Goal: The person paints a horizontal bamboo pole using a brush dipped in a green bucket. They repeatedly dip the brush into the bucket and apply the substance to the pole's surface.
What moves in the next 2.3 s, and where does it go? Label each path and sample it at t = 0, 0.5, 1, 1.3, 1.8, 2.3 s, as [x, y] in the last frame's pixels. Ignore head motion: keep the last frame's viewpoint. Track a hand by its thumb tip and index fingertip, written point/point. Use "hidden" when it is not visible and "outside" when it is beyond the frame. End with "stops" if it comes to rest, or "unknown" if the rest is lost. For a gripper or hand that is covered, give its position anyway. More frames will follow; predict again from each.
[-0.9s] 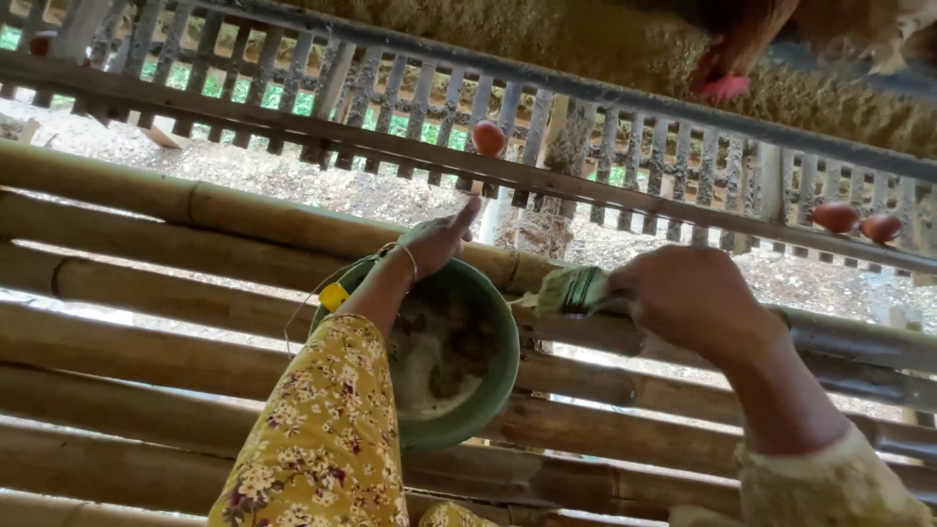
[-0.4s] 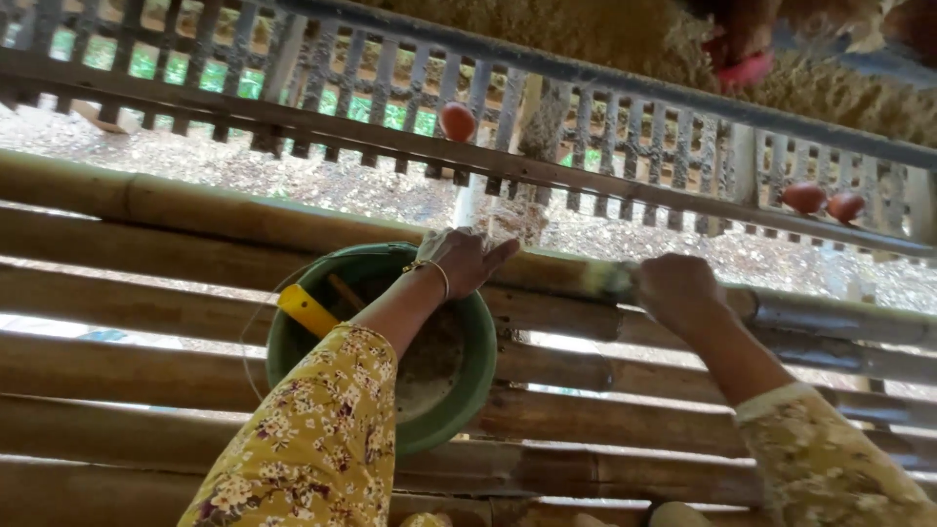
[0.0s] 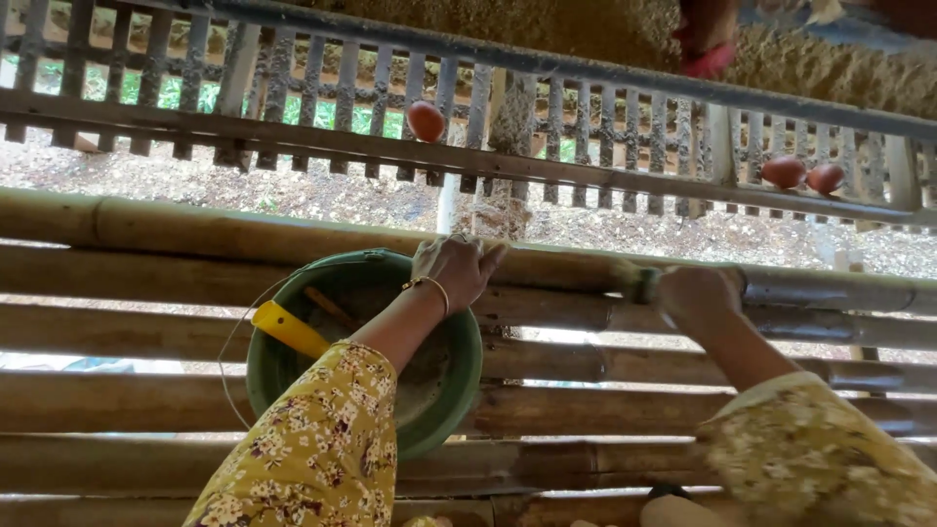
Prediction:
paintbrush with green wrapping: [644, 284] [552, 260] [600, 265] [553, 286] [621, 299] [583, 287]
left hand: [506, 250]/[476, 265] [415, 172]/[412, 185] [455, 199]/[443, 209] [528, 264]/[506, 258] [560, 284]/[535, 283] [538, 270]/[519, 283]
right hand: [673, 302]/[685, 306] [585, 286]/[592, 293] [618, 280]/[624, 283] [605, 311]/[606, 318] [622, 323]/[618, 309] [586, 297]/[585, 316]

